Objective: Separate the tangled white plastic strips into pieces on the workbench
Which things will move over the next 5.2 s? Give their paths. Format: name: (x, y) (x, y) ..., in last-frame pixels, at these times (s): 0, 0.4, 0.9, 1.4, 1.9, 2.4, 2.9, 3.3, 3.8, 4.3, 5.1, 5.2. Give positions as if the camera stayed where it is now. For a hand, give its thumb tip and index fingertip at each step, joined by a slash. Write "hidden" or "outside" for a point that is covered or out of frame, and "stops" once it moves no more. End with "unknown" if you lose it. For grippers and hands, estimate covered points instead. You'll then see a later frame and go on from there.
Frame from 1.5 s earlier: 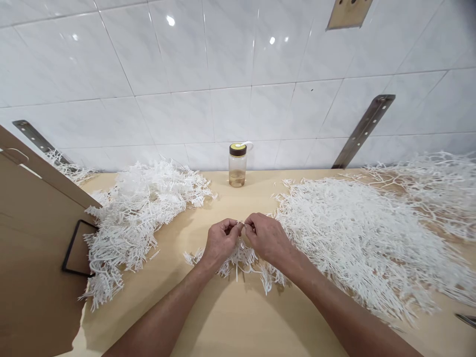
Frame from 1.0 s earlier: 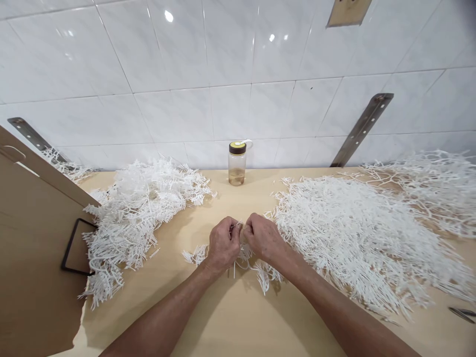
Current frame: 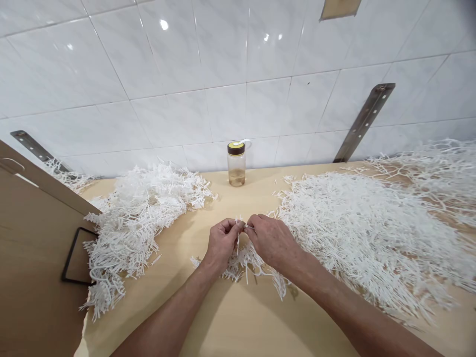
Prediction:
branched cluster of white plastic strips: (244, 258) (245, 257) (245, 259) (250, 256) (248, 259) (249, 258) (253, 259) (249, 260) (246, 256) (251, 250) (243, 238) (247, 241)
left hand: (246, 220)/(244, 230) (244, 225)/(246, 231) (244, 225)/(244, 234) (244, 229)/(244, 234) (242, 219)/(242, 230) (244, 224)/(244, 231) (250, 227)/(249, 235) (241, 220)/(239, 218) (236, 213)/(242, 208) (245, 239)/(243, 239) (233, 219)/(231, 228) (236, 223)/(232, 235)
right hand: (249, 227)/(252, 232) (256, 233)/(254, 240) (260, 239)/(251, 240) (256, 221)/(256, 233) (253, 217)/(255, 223) (253, 226)/(255, 238) (266, 213)/(266, 218) (270, 209)/(268, 209) (247, 230)/(246, 233) (248, 221)/(252, 225) (247, 238)/(254, 239) (249, 238)/(257, 241)

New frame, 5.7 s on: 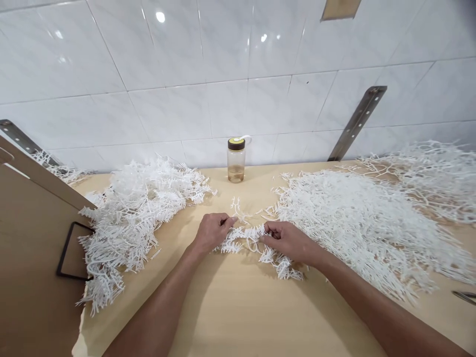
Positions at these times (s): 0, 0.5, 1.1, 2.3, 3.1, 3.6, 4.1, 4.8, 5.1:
branched cluster of white plastic strips: (251, 236) (247, 226) (240, 241) (250, 230) (254, 228) (248, 232) (249, 225) (254, 230) (251, 232)
left hand: (237, 218)/(229, 233) (217, 205)/(215, 218) (226, 209)/(224, 222) (224, 220)/(225, 218) (258, 241)/(259, 248) (252, 257)/(257, 247) (260, 247)/(262, 249) (261, 241)/(257, 250) (259, 243)/(252, 252)
right hand: (262, 238)/(272, 243) (273, 230)/(289, 239) (276, 254)/(269, 255) (280, 248)/(274, 255) (283, 248)/(277, 255) (286, 247)/(281, 253) (274, 244)/(273, 246) (272, 235)/(270, 240) (268, 236)/(268, 243)

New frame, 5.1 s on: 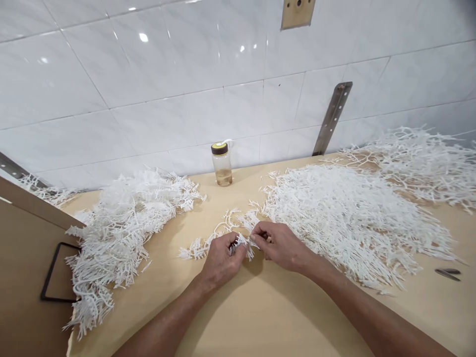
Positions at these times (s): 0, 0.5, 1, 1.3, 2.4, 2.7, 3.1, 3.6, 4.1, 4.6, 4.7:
left hand: (245, 244)/(239, 254) (241, 240)/(234, 252) (242, 237)/(234, 251) (244, 238)/(237, 251) (244, 239)/(239, 251) (240, 233)/(236, 242) (235, 233)/(230, 243) (233, 228)/(229, 239) (238, 237)/(239, 243) stops
right hand: (254, 236)/(255, 243) (249, 235)/(252, 243) (250, 236)/(256, 247) (249, 238)/(250, 244) (255, 234)/(254, 233) (255, 235)/(253, 234) (257, 269)/(254, 270) (248, 277)/(244, 277) (254, 230)/(254, 227) (250, 237)/(246, 237) (250, 235)/(245, 235)

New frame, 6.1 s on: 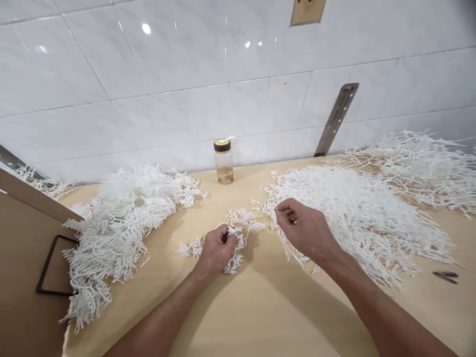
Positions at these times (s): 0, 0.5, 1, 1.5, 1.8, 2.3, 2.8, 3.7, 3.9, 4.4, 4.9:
left hand: (238, 234)/(234, 243) (241, 235)/(237, 243) (241, 237)/(241, 246) (238, 239)/(245, 242) (237, 243)/(240, 251) (237, 236)/(233, 246) (240, 232)/(236, 242) (237, 243)/(242, 244) (237, 243)/(241, 243) (240, 240)/(240, 242) (241, 243)/(236, 249)
right hand: (280, 215)/(278, 216) (249, 231)/(250, 235) (247, 243)/(248, 247) (248, 243)/(249, 248) (252, 247)/(251, 248) (254, 243)/(256, 247) (265, 223)/(262, 228) (247, 249)/(248, 252) (246, 251)/(245, 252) (247, 244)/(245, 248) (249, 242)/(247, 246)

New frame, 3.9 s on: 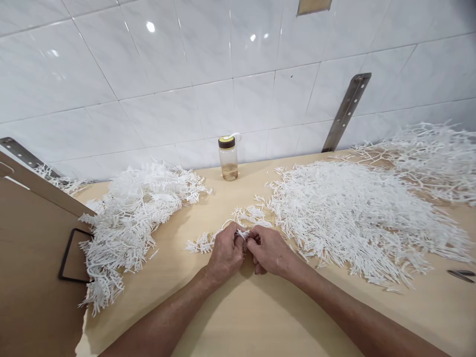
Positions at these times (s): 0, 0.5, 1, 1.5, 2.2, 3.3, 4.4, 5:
left hand: (241, 237)/(245, 237) (244, 234)/(244, 236) (245, 237)/(240, 243) (241, 238)/(242, 245) (242, 240)/(246, 245) (246, 231)/(237, 243) stops
right hand: (250, 245)/(249, 246) (251, 238)/(250, 242) (253, 237)/(251, 241) (253, 236)/(251, 244) (257, 241)/(257, 245) (252, 229)/(254, 240) (252, 239)/(251, 243) (251, 242)/(250, 244)

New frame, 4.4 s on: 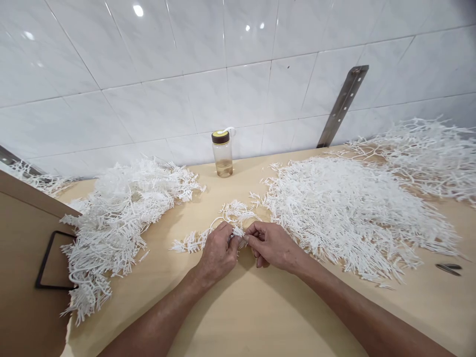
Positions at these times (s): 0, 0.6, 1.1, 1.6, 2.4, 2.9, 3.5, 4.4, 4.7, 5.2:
left hand: (235, 236)/(231, 245) (233, 234)/(230, 245) (233, 235)/(231, 245) (232, 228)/(227, 241) (237, 226)/(228, 239) (240, 227)/(229, 240) (239, 227)/(233, 237) (251, 239)/(243, 239) (251, 239)/(246, 235) (242, 229)/(243, 230)
right hand: (246, 239)/(245, 242) (245, 242)/(244, 244) (248, 241)/(245, 244) (247, 234)/(247, 237) (270, 209)/(268, 209) (247, 235)/(247, 244) (257, 227)/(255, 233) (246, 230)/(243, 228) (251, 226)/(251, 232) (250, 225)/(254, 235)

